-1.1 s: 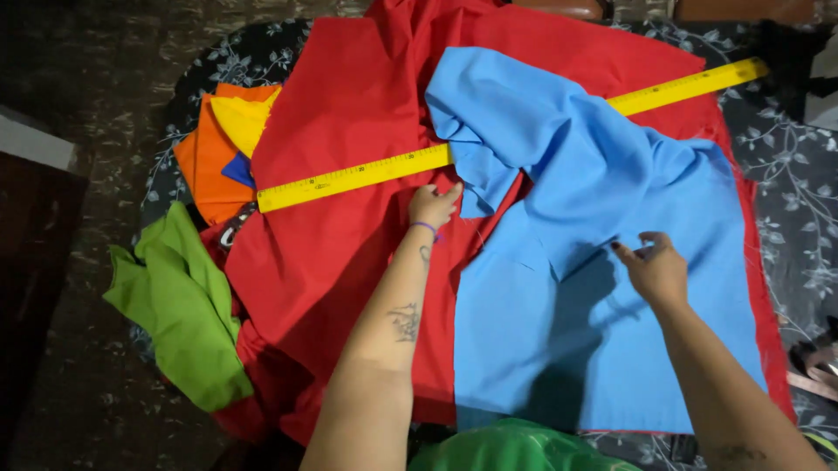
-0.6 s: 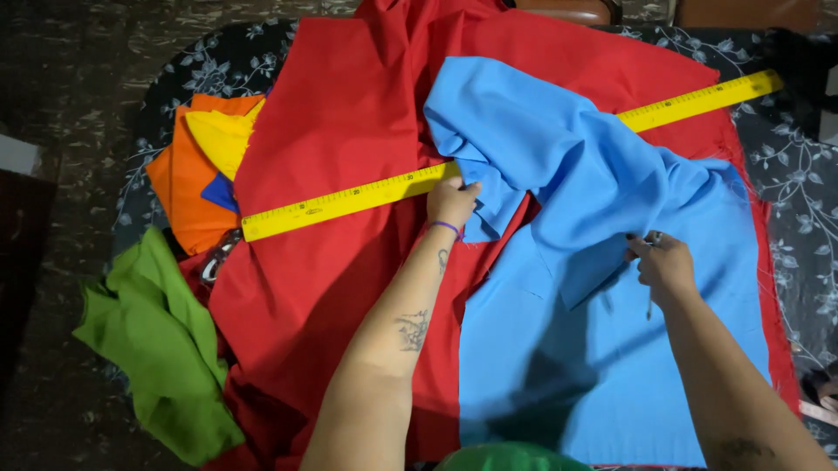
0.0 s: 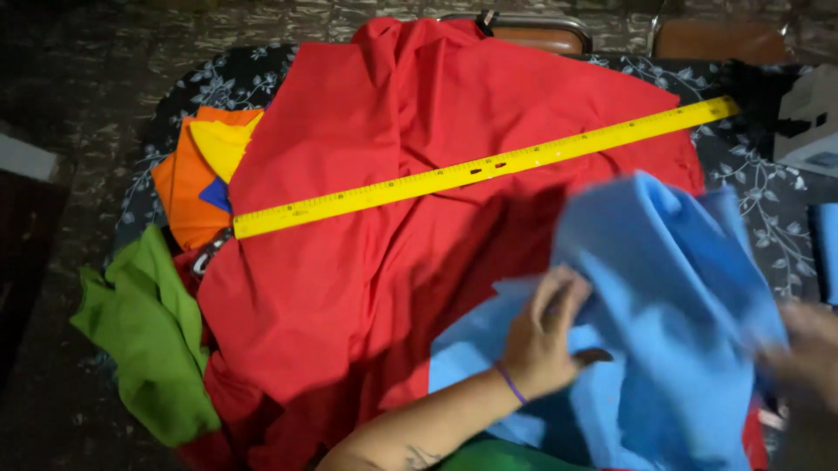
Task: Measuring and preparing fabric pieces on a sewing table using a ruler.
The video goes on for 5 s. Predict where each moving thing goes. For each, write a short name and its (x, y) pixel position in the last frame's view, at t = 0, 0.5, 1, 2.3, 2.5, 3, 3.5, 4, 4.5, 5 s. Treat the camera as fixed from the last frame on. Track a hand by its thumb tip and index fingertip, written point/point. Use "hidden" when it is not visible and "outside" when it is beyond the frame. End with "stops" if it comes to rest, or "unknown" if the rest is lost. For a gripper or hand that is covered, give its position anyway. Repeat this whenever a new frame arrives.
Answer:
light blue fabric piece: (635, 327) (820, 439) hidden (819, 226) stops
black scissors sheath: hidden hidden outside outside outside outside outside outside (799, 427) (775, 376)
metal scissors: hidden hidden hidden hidden hidden hidden outside outside (650, 461) (638, 438)
left hand: (612, 360)/(597, 299) outside (635, 430)/(630, 403) (576, 452)/(574, 442) (601, 464)/(604, 454) (620, 470)/(619, 450) (652, 466)/(646, 453) outside (610, 442)/(608, 449) (608, 457)/(602, 447)
right hand: (716, 305)/(716, 303) outside unknown

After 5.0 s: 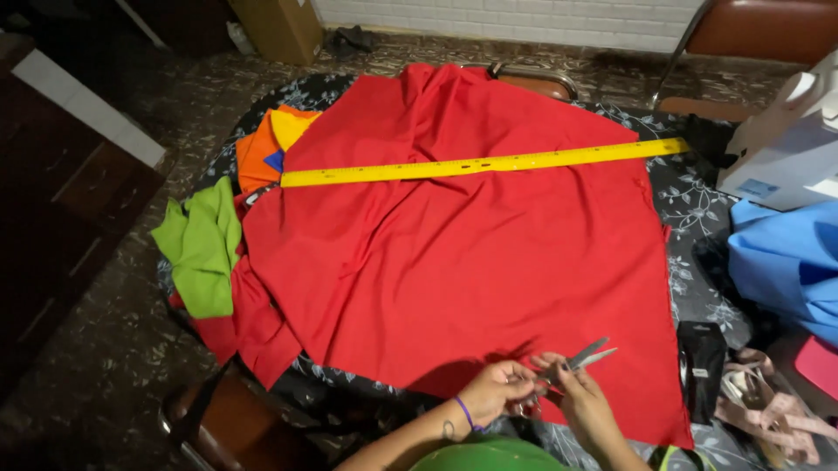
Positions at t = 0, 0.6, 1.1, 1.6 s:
metal scissors: (560, 370) (649, 248) (655, 249) (529, 399)
left hand: (532, 382)/(529, 375) (434, 218)/(439, 201) (420, 213)/(421, 191) (394, 333)/(387, 303)
right hand: (562, 369)/(547, 362) (643, 252)/(660, 242) (649, 255)/(662, 254) (550, 384)/(529, 378)

